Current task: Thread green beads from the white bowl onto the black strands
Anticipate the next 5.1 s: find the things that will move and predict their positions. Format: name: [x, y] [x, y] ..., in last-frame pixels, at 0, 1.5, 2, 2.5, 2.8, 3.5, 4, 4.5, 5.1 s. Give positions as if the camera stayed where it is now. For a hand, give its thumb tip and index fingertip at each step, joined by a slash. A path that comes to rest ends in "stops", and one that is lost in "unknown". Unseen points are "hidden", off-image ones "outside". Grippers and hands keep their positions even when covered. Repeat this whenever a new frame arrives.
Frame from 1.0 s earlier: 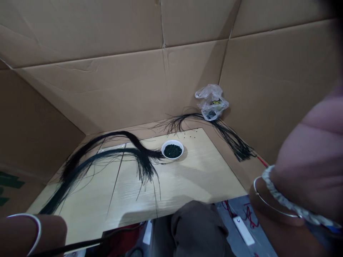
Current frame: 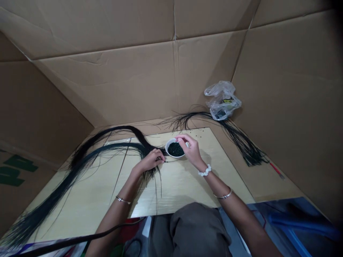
thin black strand: [162, 158] [170, 154] [167, 152] stops
left hand: [164, 161]/[165, 162] [172, 154]/[172, 157] [170, 150]/[169, 152] stops
right hand: [179, 139]/[175, 139] [172, 152]/[173, 156] [177, 146]/[176, 147] [176, 148]/[175, 150] [174, 146]/[173, 147] stops

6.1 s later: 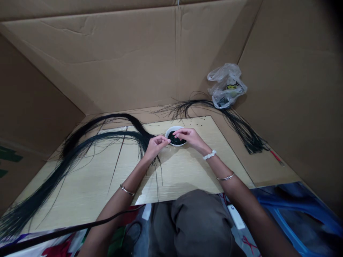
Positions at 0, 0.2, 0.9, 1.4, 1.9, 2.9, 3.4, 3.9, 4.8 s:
right hand: [176, 136]/[173, 134] [176, 136]/[173, 134] [176, 137]/[173, 136] [176, 136]/[172, 135] [176, 137]/[172, 128] [175, 138]/[173, 133] [175, 138]/[173, 134] [175, 138]/[173, 134] [171, 141]/[169, 137]

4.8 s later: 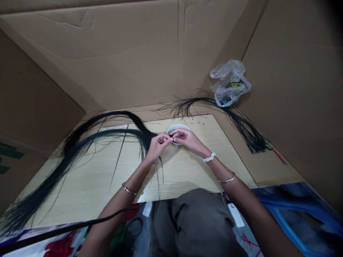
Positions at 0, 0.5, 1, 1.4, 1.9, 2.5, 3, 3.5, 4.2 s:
left hand: [174, 139]/[171, 141] [174, 138]/[170, 140] [166, 140]/[171, 138] [164, 133]/[170, 137] [172, 137]/[171, 138] stops
right hand: [172, 139]/[170, 136] [174, 137]/[174, 140] [176, 134]/[177, 139] [177, 134]/[178, 138] [177, 132]/[176, 136] [178, 137]/[177, 138] [177, 131]/[174, 131] stops

